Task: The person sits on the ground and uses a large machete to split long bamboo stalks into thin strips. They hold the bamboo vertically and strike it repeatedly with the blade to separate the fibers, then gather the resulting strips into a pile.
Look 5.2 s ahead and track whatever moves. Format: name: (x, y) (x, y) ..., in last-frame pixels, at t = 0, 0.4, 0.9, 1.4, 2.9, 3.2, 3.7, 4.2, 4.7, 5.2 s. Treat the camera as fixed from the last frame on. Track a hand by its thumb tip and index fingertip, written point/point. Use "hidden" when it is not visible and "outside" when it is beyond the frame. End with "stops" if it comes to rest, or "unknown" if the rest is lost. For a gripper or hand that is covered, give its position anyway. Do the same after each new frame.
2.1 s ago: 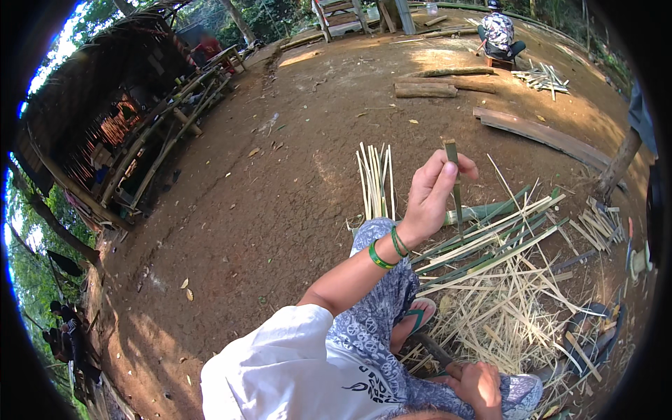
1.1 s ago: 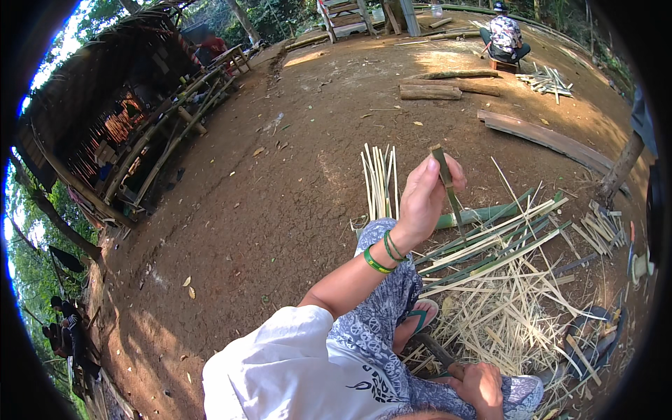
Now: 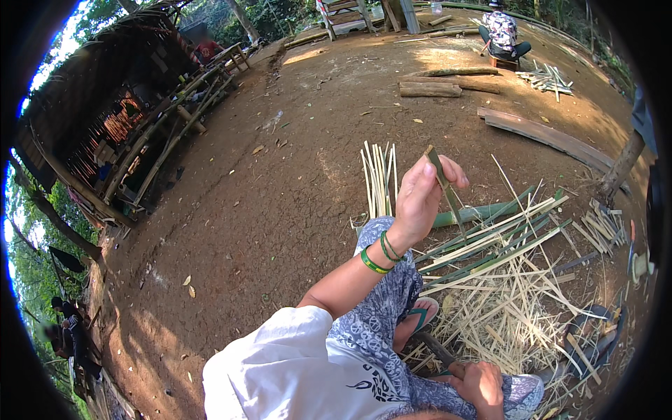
machete with wooden handle: (437, 350) (437, 350) (437, 350) (437, 349) (449, 340) (479, 305) (529, 272) (544, 278) (563, 283) (571, 290)
long green-backed bamboo strip: (449, 198) (450, 199) (451, 200) (451, 201) (431, 193) (428, 193) (436, 221) (454, 251) (456, 237) (456, 244)
left hand: (424, 164)/(451, 179) (426, 166)/(452, 183) (429, 169)/(451, 188) (426, 170)/(451, 187) (384, 151)/(413, 169) (338, 163)/(397, 177) (368, 193)/(420, 213) (425, 215)/(454, 244) (430, 223)/(456, 252) (425, 240)/(448, 258)
right hand: (449, 382)/(457, 373) (449, 381)/(457, 373) (449, 382)/(456, 372) (449, 382)/(456, 372) (461, 373)/(474, 365) (481, 349)/(493, 352) (514, 336)/(510, 327) (517, 340)/(507, 328) (513, 347)/(516, 324) (515, 347)/(508, 328)

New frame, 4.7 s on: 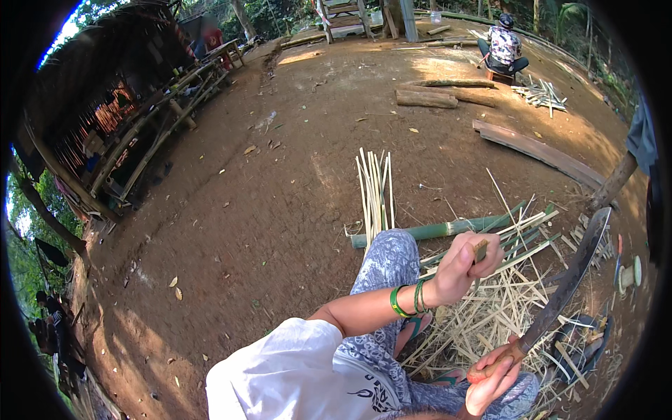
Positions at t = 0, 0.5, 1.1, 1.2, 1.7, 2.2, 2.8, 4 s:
machete with wooden handle: (560, 297) (567, 304) (555, 308) (555, 307) (550, 303) stops
long green-backed bamboo strip: (478, 258) (478, 265) (484, 277) (484, 275) (487, 260) (481, 264) (487, 258) (498, 273)
left hand: (461, 247)/(472, 270) (457, 264)/(464, 276) (468, 278)/(469, 287) (468, 276)/(470, 287) (478, 231)/(499, 239) (471, 229)/(485, 251) (478, 248)/(480, 272) (494, 269)/(476, 281)
right hand: (514, 355)/(515, 334) (516, 354)/(508, 338) (504, 361)/(494, 352) (503, 361)/(493, 353) (500, 357)/(491, 350) (498, 358)/(488, 353) (496, 359)/(485, 356) (494, 361)/(484, 357)

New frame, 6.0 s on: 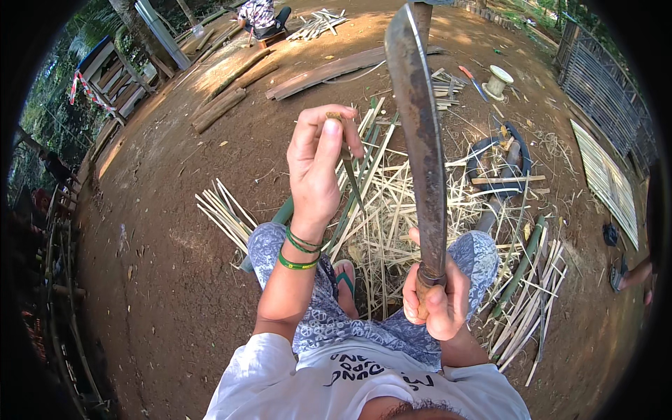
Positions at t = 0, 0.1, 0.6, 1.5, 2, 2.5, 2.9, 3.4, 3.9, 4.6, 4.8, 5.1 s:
machete with wooden handle: (426, 168) (407, 177) (387, 181) (320, 205) (336, 226) (294, 256) (295, 248) (295, 262) (290, 278) (301, 276) (299, 272) (289, 265)
long green-backed bamboo strip: (350, 171) (348, 166) (351, 168) (353, 218) (353, 229) (335, 238) (339, 243) (344, 254) (366, 256) (381, 237) (370, 240) (358, 263)
left hand: (332, 125)/(349, 117) (328, 114)/(339, 107) (326, 129)/(319, 115) (318, 236)/(300, 226) (298, 273)/(283, 257) (273, 296)/(264, 276) (281, 305)/(272, 283) (304, 326)/(293, 314) (287, 331)/(285, 311) (291, 342)/(297, 332) (278, 350)/(299, 344) (264, 355)/(301, 354)
right hand: (436, 292)/(415, 233) (417, 286)/(405, 237) (416, 275)/(388, 241) (361, 294)/(354, 259) (363, 281)/(355, 271) (355, 319)/(351, 301) (359, 318)/(354, 313) (344, 322)/(351, 320) (338, 325)/(342, 327) (341, 329)/(342, 326) (344, 327)/(345, 322) (352, 331)/(349, 328)

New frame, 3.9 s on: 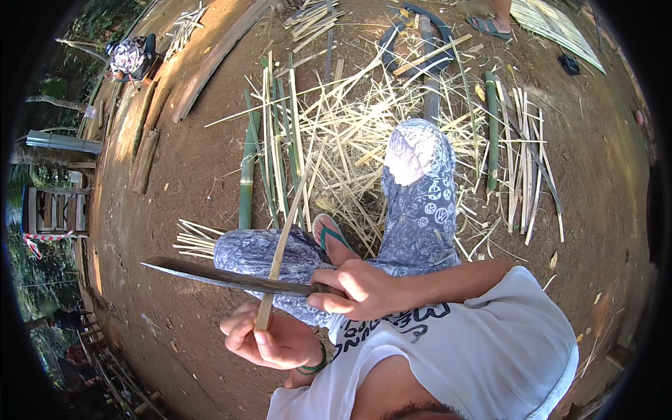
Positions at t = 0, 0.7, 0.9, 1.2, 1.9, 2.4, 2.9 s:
machete with wooden handle: (247, 282) (256, 274) (252, 271) (234, 274) (237, 251) (230, 249) (231, 194)
long green-backed bamboo strip: (288, 226) (283, 203) (271, 214) (279, 240) (262, 220) (255, 213) (260, 231)
left hand: (256, 338)/(247, 320) (255, 351)/(259, 337) (245, 364)/(269, 346) (242, 372)/(280, 351) (228, 383)/(267, 352) (203, 371)/(264, 332) (198, 380)/(248, 330)
right hand: (312, 300)/(324, 296) (316, 302)/(322, 295) (317, 299)/(321, 291) (316, 306)/(321, 298) (308, 286)/(319, 284) (303, 282)/(315, 283) (316, 276)/(321, 275)

